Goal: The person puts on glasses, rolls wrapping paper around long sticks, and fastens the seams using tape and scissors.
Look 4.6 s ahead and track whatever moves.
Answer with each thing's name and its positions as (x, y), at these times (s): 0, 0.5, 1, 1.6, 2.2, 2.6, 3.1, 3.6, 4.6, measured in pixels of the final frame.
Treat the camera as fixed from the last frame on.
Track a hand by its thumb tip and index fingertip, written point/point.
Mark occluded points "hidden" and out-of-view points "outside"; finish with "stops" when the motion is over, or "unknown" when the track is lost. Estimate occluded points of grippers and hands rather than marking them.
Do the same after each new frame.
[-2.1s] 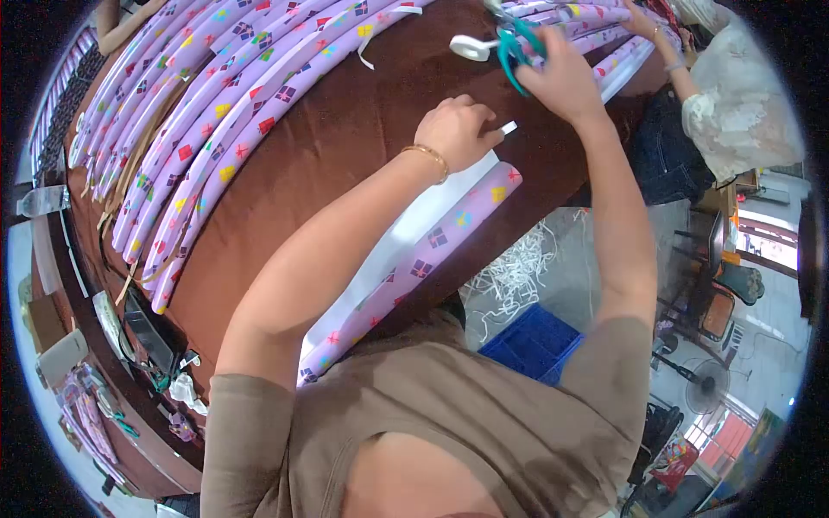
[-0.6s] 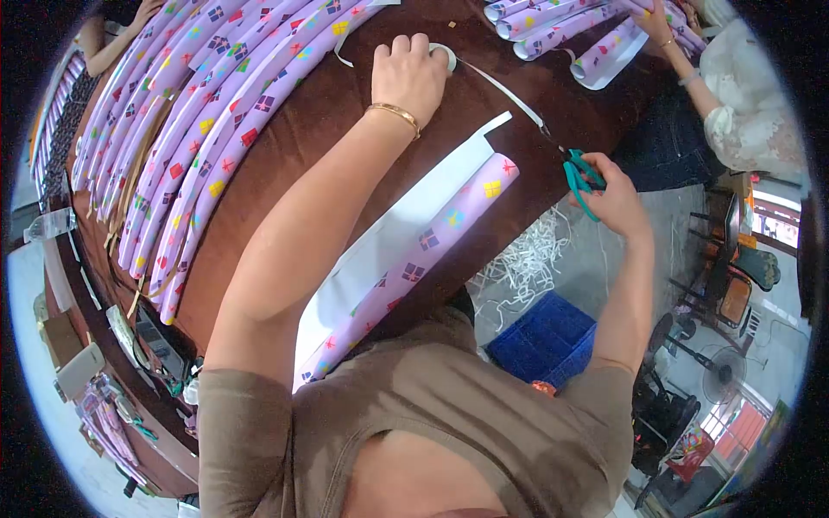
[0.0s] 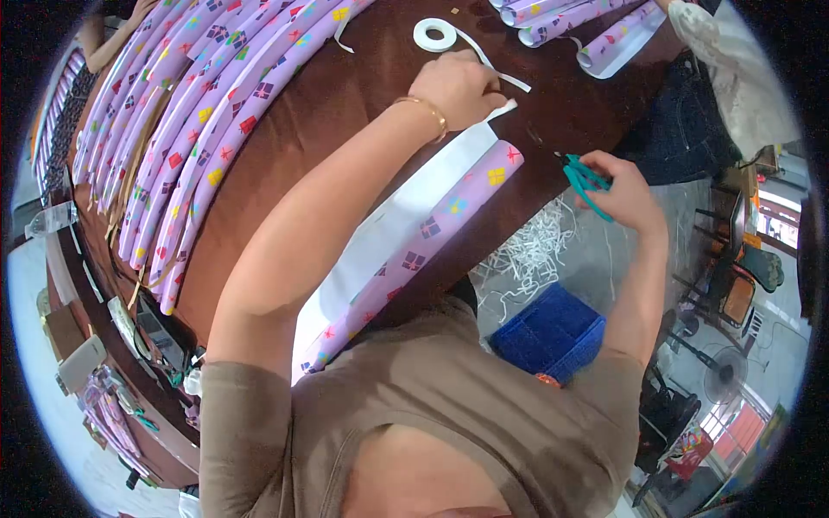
teal-handled scissors: (576, 170) (542, 154) (539, 152) (543, 124) (540, 143) stops
purple gift-print wrapping paper roll: (407, 246) (406, 245) (409, 246) (367, 283) (282, 385) (272, 393) (254, 422) (257, 432) (256, 429)
left hand: (499, 96)/(488, 86) (495, 100)/(488, 95) (493, 99)/(489, 95) (344, 122)/(345, 105) (210, 408)/(203, 402) (224, 424)/(213, 417) (219, 424)/(218, 415) (222, 429)/(218, 425) (224, 429)/(220, 423)
right hand: (584, 199)/(582, 169) (559, 172)/(550, 153) (550, 171)/(546, 153) (551, 137)/(556, 110) (373, 262)/(355, 252) (232, 374)/(224, 371) (209, 424)/(204, 423) (216, 425)/(211, 425) (215, 421)/(213, 420)

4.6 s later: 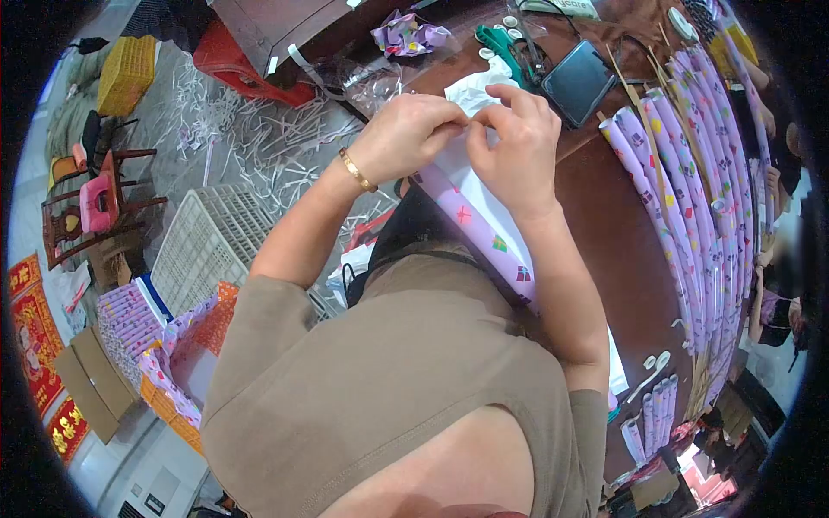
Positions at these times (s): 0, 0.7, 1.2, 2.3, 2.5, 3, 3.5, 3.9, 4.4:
purple gift-print wrapping paper roll: (495, 233) (502, 228) (536, 277) (586, 337) (587, 340) (589, 339) (611, 365) (600, 335) (600, 335)
white tape backing strip: hidden (495, 128) (624, 342) (644, 385) (634, 417) (582, 434) hidden hidden hidden
left hand: (453, 130)/(460, 123) (445, 116)/(449, 109) (450, 97)/(453, 86) (561, 340)/(580, 326) (563, 341)/(580, 327) (567, 340)/(584, 326) (592, 366)/(606, 361) (608, 394)/(620, 391) (616, 367)/(616, 365)
right hand: (478, 126)/(482, 122) (519, 126)/(520, 123) (659, 382)/(656, 381) (625, 380)/(627, 380) (633, 459)/(630, 462) (554, 471)/(555, 471) (596, 412)/(592, 411) (611, 384)/(608, 382) (611, 369)/(607, 368)

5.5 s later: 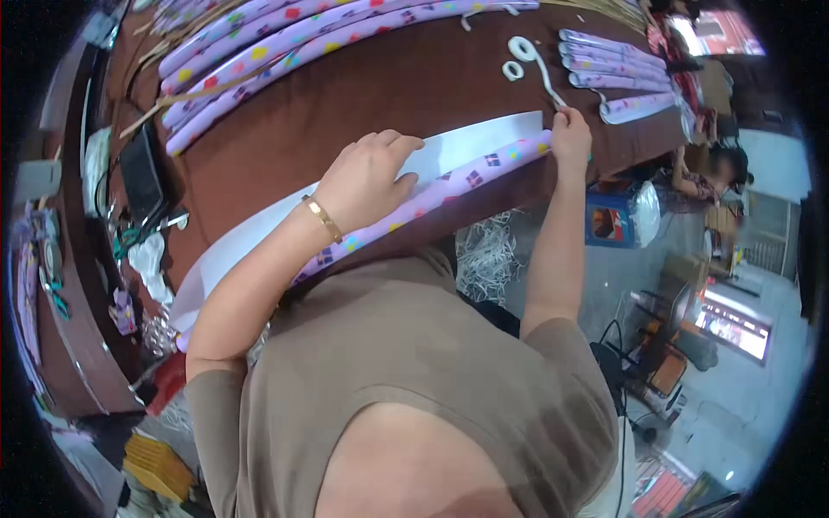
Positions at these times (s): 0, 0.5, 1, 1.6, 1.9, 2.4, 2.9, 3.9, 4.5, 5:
purple gift-print wrapping paper roll: (404, 207) (443, 181) (445, 176) (422, 184) (417, 189) (400, 198) (392, 204) (384, 207) (368, 211) (368, 214)
left hand: (408, 175)/(418, 144) (491, 119)/(492, 100) (500, 121)/(495, 113) (473, 130)/(471, 127) (450, 138)/(454, 133) (410, 157)/(414, 150) (395, 161)/(405, 153) (358, 181)/(369, 172) (315, 207)/(320, 196) (311, 206)/(309, 197)
right hand: (561, 112)/(563, 105) (541, 111)/(540, 112) (539, 107)/(542, 109) (538, 106)/(540, 108) (536, 106)/(538, 108) (539, 105)/(543, 109) (538, 105)/(540, 107) (539, 103)/(543, 106) stops

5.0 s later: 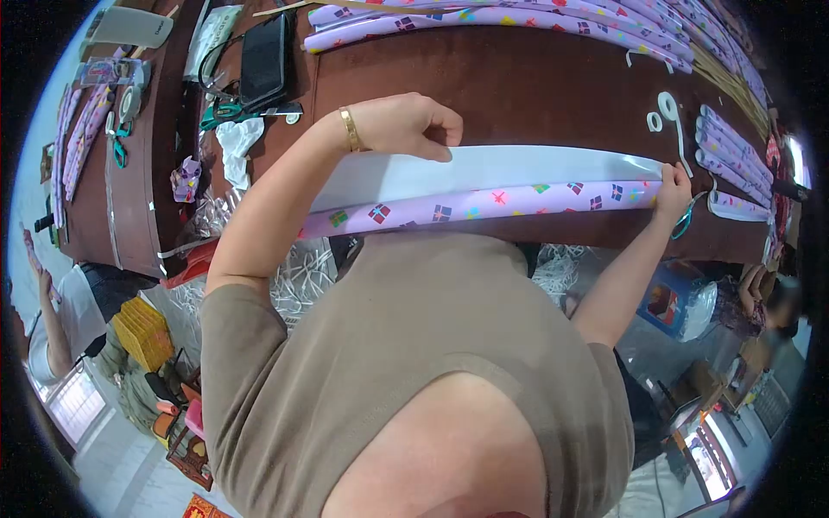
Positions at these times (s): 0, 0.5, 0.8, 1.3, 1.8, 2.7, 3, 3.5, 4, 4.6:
purple gift-print wrapping paper roll: (490, 190) (485, 190) (477, 191) (443, 191) (434, 192) (492, 180) (478, 184) (444, 180) (409, 190) (409, 190)
long flat brown stick: hidden hidden hidden hidden hidden (395, 10) (395, 10) (395, 10) (374, 31) (435, 30)
left hand: (443, 157)/(444, 149) (417, 158)/(422, 149) (370, 160)/(378, 154) (293, 177)/(301, 169) (237, 197)/(242, 189) (354, 213)/(346, 184) (361, 217)/(351, 187) (368, 216)/(355, 176) (337, 172)/(340, 143) (316, 135)/(324, 99)
right hand: (666, 164)/(669, 167) (666, 163)/(668, 166) (667, 164)/(669, 166) (671, 164)/(676, 163) (672, 162)/(674, 165) (678, 175)/(686, 171) (690, 187)/(692, 174) (574, 11)/(579, 3) (375, 44)/(371, 38) (343, 131)/(321, 92)

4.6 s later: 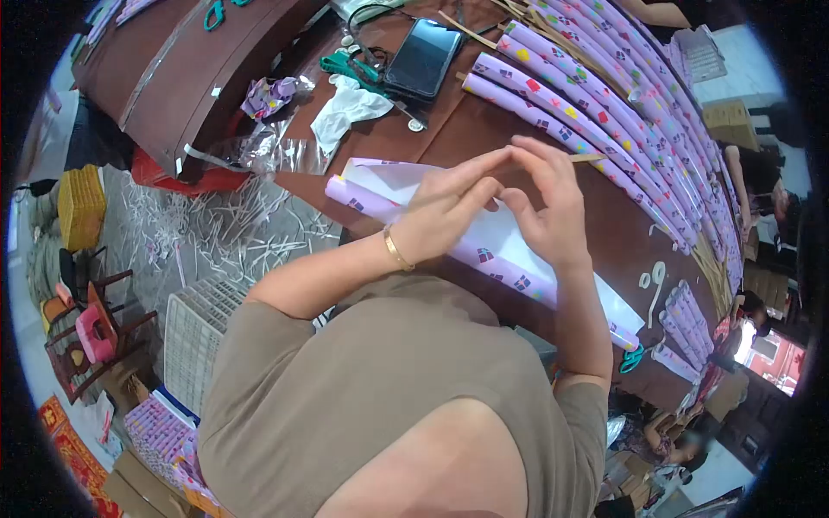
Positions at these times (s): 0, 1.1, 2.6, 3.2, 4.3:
purple gift-print wrapping paper roll: (492, 256) (475, 239) (443, 232) stops
long flat brown stick: (580, 158) (704, 401) (464, 217) stops
left hand: (491, 179)/(504, 155) (414, 193)/(402, 163) (396, 186)/(388, 153) (396, 183)/(388, 152) (397, 185)/(382, 160)
right hand: (504, 189)/(514, 151) (737, 410)/(735, 406) (411, 147)/(422, 148) (410, 143)/(420, 144) (407, 145)/(424, 151)

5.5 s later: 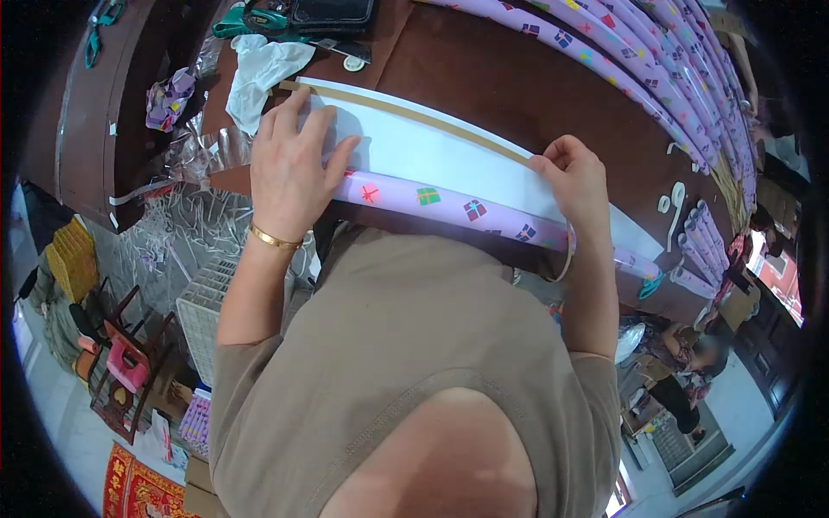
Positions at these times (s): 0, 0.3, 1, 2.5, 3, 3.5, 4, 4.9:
purple gift-print wrapping paper roll: (482, 199) (482, 199) (532, 220) hidden (544, 233) (567, 235) stops
long flat brown stick: (521, 155) (519, 155) (528, 163) (523, 165) (546, 183) (565, 194) (565, 193) (579, 201)
left hand: (345, 138)/(327, 109) (348, 139)/(327, 110) (514, 219)/(525, 177) unknown
right hand: (536, 159)/(548, 161) (534, 158)/(547, 160) (535, 158)/(553, 158) (624, 223)/(626, 229) (616, 221)/(617, 228) (642, 242)/(642, 246) (652, 244)/(654, 248) (603, 218)/(655, 205)

